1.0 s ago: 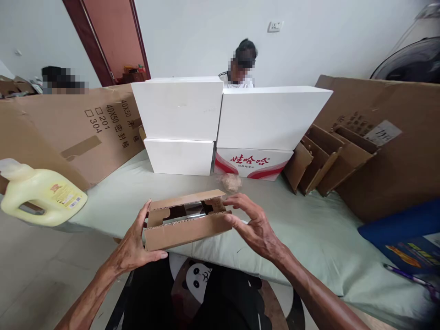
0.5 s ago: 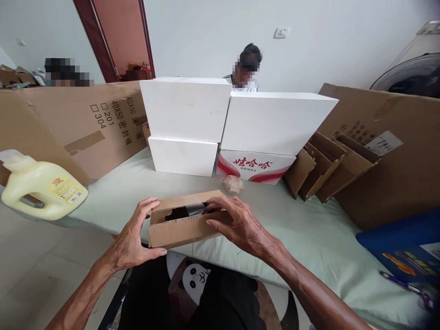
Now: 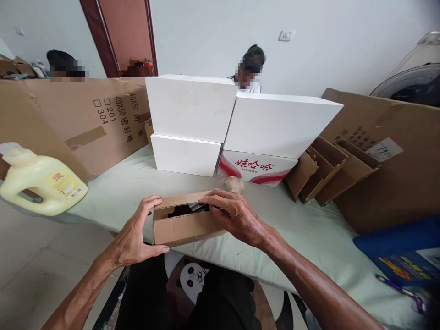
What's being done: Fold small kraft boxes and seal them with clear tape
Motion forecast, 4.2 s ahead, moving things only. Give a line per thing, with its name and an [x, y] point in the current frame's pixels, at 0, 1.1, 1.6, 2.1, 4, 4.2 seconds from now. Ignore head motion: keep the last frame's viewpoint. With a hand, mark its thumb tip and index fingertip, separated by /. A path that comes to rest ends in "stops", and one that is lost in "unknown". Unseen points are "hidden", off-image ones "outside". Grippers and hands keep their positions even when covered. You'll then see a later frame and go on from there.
small kraft box: [188, 220] [165, 205] hidden hidden [184, 237] [189, 235]
left hand: [166, 240]/[161, 201] [148, 217]/[144, 194] unknown
right hand: [212, 205]/[197, 204] [253, 178]/[248, 181] [239, 183]/[233, 182] [231, 190]/[229, 187] [207, 245]/[217, 244] [217, 242]/[224, 231]

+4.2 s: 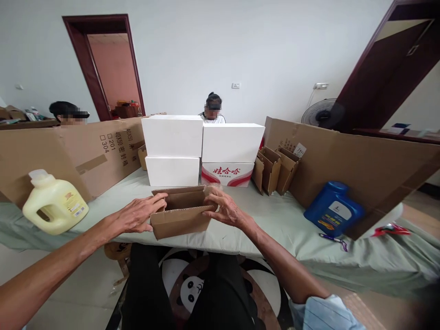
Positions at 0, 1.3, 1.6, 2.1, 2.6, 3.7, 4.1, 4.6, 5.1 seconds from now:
small kraft box: [182, 213] [176, 208] [175, 208] [176, 210] [176, 222] [171, 221] [182, 217] [195, 197] [192, 209]
right hand: [201, 213]/[205, 207] [194, 214]/[194, 197] [194, 215]/[193, 213] [202, 221]/[200, 212] [200, 238]/[205, 217] [192, 243]/[203, 214] [194, 220]/[201, 190] [222, 196]/[220, 191] [219, 205]/[218, 203]

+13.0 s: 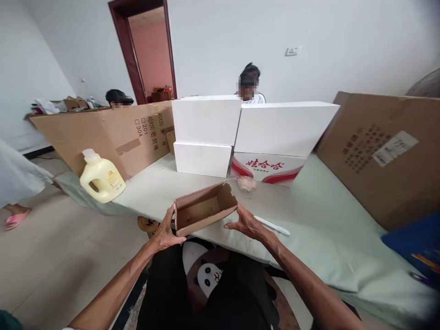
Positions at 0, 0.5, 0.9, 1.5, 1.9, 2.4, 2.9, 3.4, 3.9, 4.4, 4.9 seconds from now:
slim white utility knife: [272, 225] [272, 225] [272, 225] [272, 225] [272, 225] [272, 225] [264, 221] [265, 224] stops
left hand: [185, 237]/[177, 202] [183, 242]/[178, 204] [170, 206]/[183, 212] [182, 229]/[177, 193] [185, 220]/[174, 189] [185, 216]/[176, 189] [186, 218]/[181, 195] [185, 219]/[185, 199] [186, 216]/[187, 197] [187, 214]/[188, 195] [187, 213]/[185, 196]
right hand: [222, 224]/[224, 197] [220, 230]/[220, 206] [226, 234]/[227, 205] [228, 202]/[227, 197] [220, 185]/[235, 196] unknown

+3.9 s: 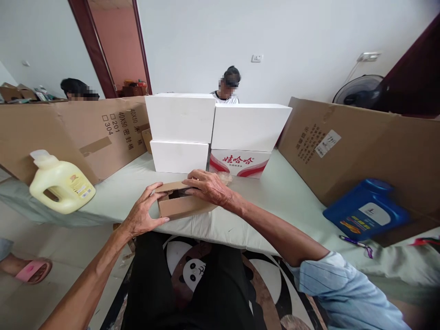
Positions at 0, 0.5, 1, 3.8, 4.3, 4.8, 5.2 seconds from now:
small kraft box: [186, 200] [185, 199] [183, 198] hidden hidden [170, 193] [176, 191]
right hand: [185, 190]/[183, 184] [196, 194]/[185, 185] [188, 185]/[188, 190] [223, 175]/[225, 170] [222, 175]/[220, 176] [218, 178]/[219, 175] [218, 174]/[219, 168]

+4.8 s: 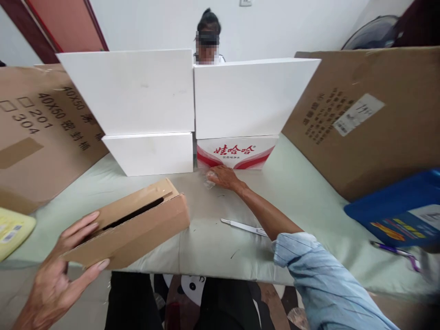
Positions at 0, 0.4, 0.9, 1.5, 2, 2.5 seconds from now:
small kraft box: [131, 226] [138, 225] [123, 252] [128, 259] [124, 261] [136, 238]
left hand: [102, 253]/[97, 221] [102, 250]/[94, 220] [65, 266]/[80, 222] [58, 261]/[59, 255] [46, 315]/[85, 310] [82, 265]/[108, 247]
right hand: [208, 176]/[209, 171] [207, 172]/[208, 163] [164, 229]/[158, 228] [163, 267]/[174, 265] [162, 261]/[177, 262] [167, 254]/[177, 238]

